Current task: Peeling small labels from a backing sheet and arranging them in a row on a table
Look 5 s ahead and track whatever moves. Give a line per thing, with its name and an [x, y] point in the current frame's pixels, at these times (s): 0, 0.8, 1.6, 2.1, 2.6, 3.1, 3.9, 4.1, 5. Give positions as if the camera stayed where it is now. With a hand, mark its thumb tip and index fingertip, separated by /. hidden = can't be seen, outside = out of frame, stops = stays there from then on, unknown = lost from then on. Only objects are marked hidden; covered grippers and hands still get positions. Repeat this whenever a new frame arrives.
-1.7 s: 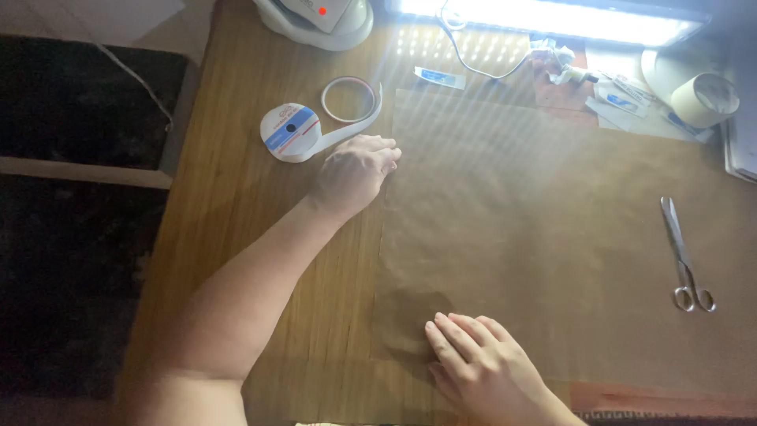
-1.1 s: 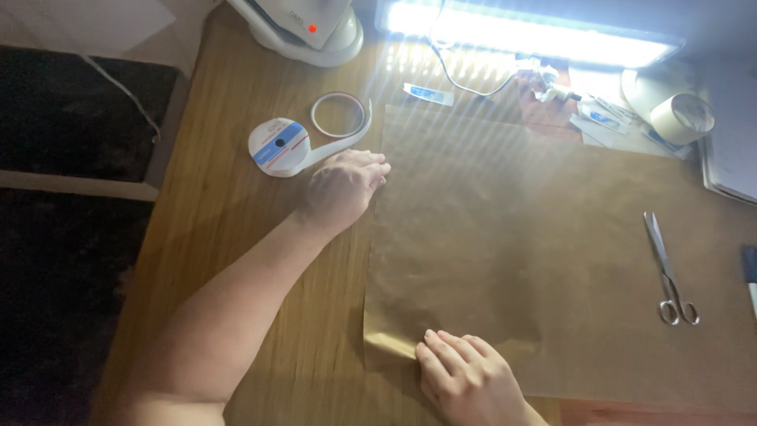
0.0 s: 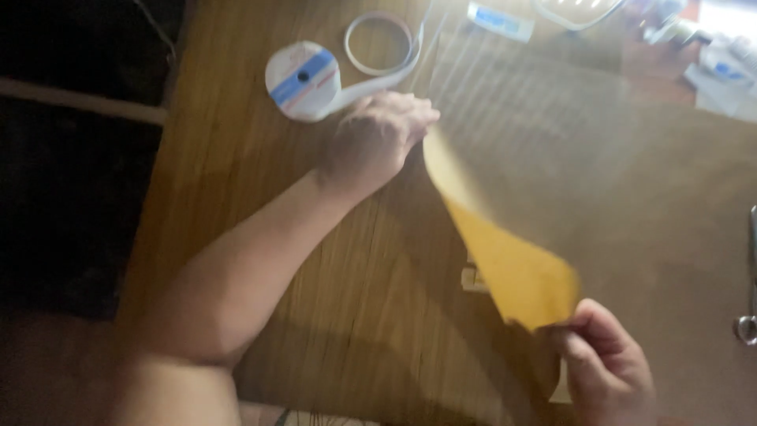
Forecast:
large brown paper sheet: [603, 213] [629, 234] [708, 261] [700, 271] [698, 223] stops
left hand: [424, 121]/[437, 120] [419, 125]/[430, 90] [418, 125]/[427, 106] [421, 128]/[431, 112] [460, 171]/[462, 155] [468, 207]/[457, 197] [476, 220]/[451, 204] stops
right hand: [557, 330]/[554, 337] [644, 344]/[648, 326] outside [743, 397]/[715, 369] outside/[749, 324] [569, 258]/[571, 254] [523, 241]/[529, 235] [521, 238]/[527, 235] [524, 228]/[523, 231]

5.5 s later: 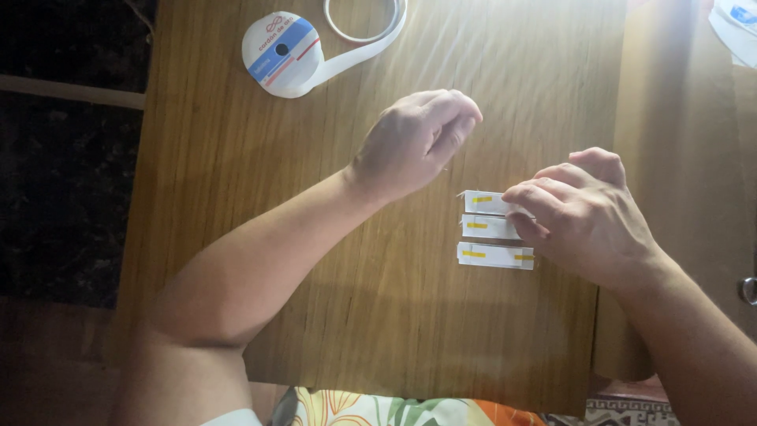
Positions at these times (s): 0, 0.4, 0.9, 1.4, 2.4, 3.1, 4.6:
white ribbon label with blue print: [497, 204] [497, 204] [497, 204] [497, 204] [497, 204] [508, 193] [502, 187]
paper backing slip with yellow tape: [498, 202] [495, 202] [493, 200] [493, 198] [515, 169] [523, 163] hidden
left hand: [470, 116]/[471, 126] [467, 112]/[470, 119] [469, 113]/[467, 122] [472, 122]/[471, 126] [472, 135]/[472, 142] [475, 180]/[452, 191] [470, 131]/[469, 142]
right hand: [514, 201]/[513, 201] [514, 200]/[508, 201] [509, 196]/[505, 196] [518, 195]/[505, 198] [525, 166]/[530, 153] [537, 163]/[537, 149] outside

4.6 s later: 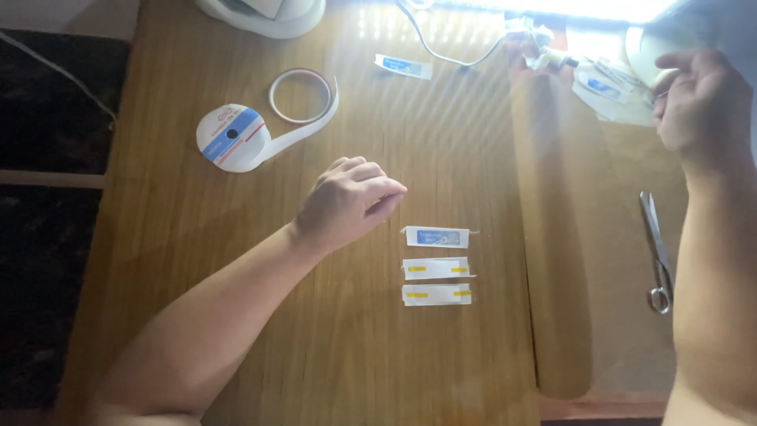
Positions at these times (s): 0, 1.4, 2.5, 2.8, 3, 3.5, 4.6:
white ribbon label with blue print: [438, 238] [438, 238] [427, 204] [415, 176] [415, 176] [414, 175] [402, 94]
left hand: [397, 189]/[397, 198] [390, 176]/[389, 183] [388, 179]/[393, 186] [379, 171]/[376, 175] stops
right hand: [692, 88]/[658, 65] [601, 52]/[603, 47] [453, 207]/[470, 198] [436, 133]/[449, 124] [451, 137]/[469, 131] [447, 183]/[452, 181] [434, 88]/[436, 81]

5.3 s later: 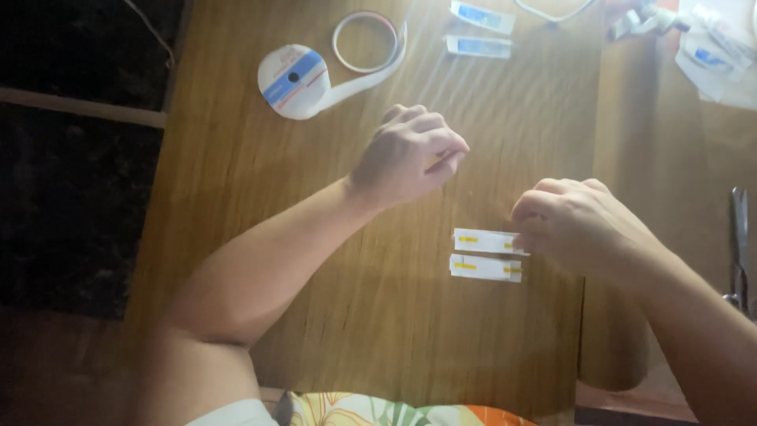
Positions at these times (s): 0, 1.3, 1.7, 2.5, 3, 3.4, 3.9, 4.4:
paper backing slip with yellow tape: [490, 243] [488, 242] [494, 254] [561, 229] [546, 237] [553, 230] [523, 187] [525, 192]
left hand: [460, 148]/[460, 158] [459, 226]/[440, 223] [458, 230]/[441, 218] [471, 186]/[460, 191] [473, 189]/[454, 191] [474, 184]/[462, 188] [460, 160]/[463, 172] [463, 165]/[466, 175]
right hand: [515, 239]/[523, 229] [503, 234]/[510, 244] [508, 251]/[519, 263] [590, 229]/[576, 234] [575, 237]/[568, 247] [571, 235]/[564, 238] [550, 181]/[552, 204] [519, 261]/[521, 253]

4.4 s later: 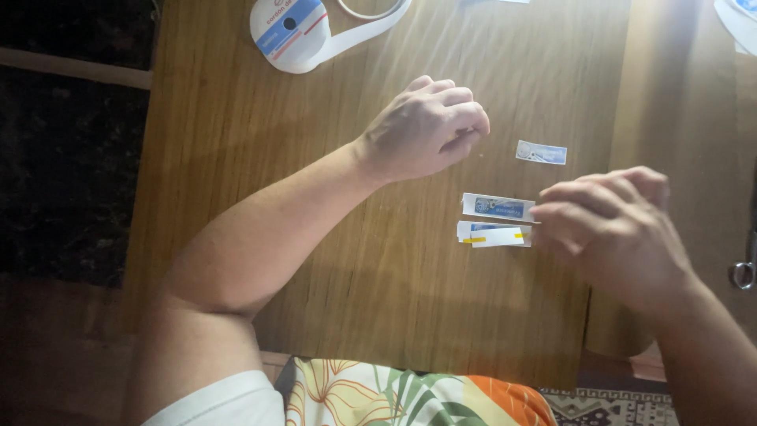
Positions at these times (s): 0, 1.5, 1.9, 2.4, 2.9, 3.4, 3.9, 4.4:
paper backing slip with yellow tape: [541, 153] [541, 153] [541, 153] [541, 153] [541, 153] [540, 151] [560, 125] [609, 61]
paper backing slip with yellow tape: [498, 238] [514, 211] [531, 216] [556, 209] [590, 146] [546, 142] [559, 123] [608, 59]
left hand: [475, 124]/[478, 136] [473, 156]/[473, 162] [474, 223]/[475, 193] [467, 234]/[474, 195] [497, 158]/[482, 152] [493, 139]/[476, 138] stops
right hand: [531, 228]/[535, 220] [527, 220]/[529, 220] [534, 224]/[537, 217] [557, 217]/[564, 217] [594, 147]/[581, 143] [543, 153]/[552, 148] [551, 131]/[577, 139] [583, 71]/[575, 101]

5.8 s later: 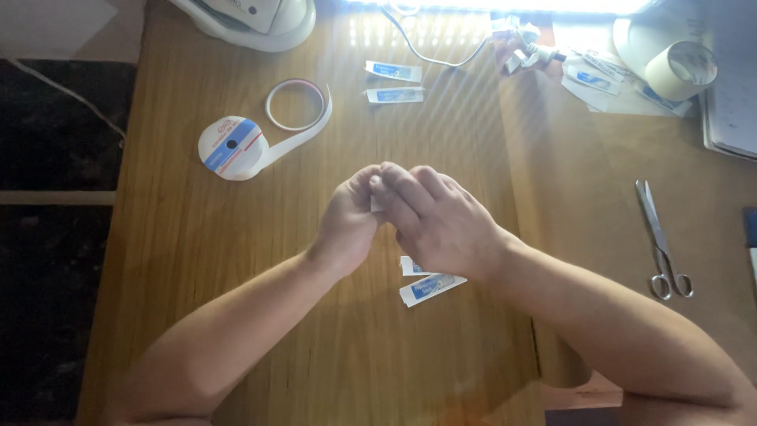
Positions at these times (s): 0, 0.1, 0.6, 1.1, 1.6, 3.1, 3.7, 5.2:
white ribbon label with blue print: [413, 266] [413, 266] [413, 266] [413, 266] [413, 266] [413, 266] hidden [388, 137]
left hand: [400, 197]/[402, 180] [399, 205]/[401, 171] [394, 189]/[401, 163] [392, 188]/[395, 170] [378, 188]/[385, 168] [385, 197]/[405, 187] [375, 192]/[396, 187] [359, 185]/[371, 165]
right hand: [397, 216]/[383, 190] [388, 232]/[385, 187] [572, 73]/[539, 102] outside/[579, 9] outside [419, 268]/[403, 264] [417, 275]/[414, 276] [452, 161]/[423, 140]

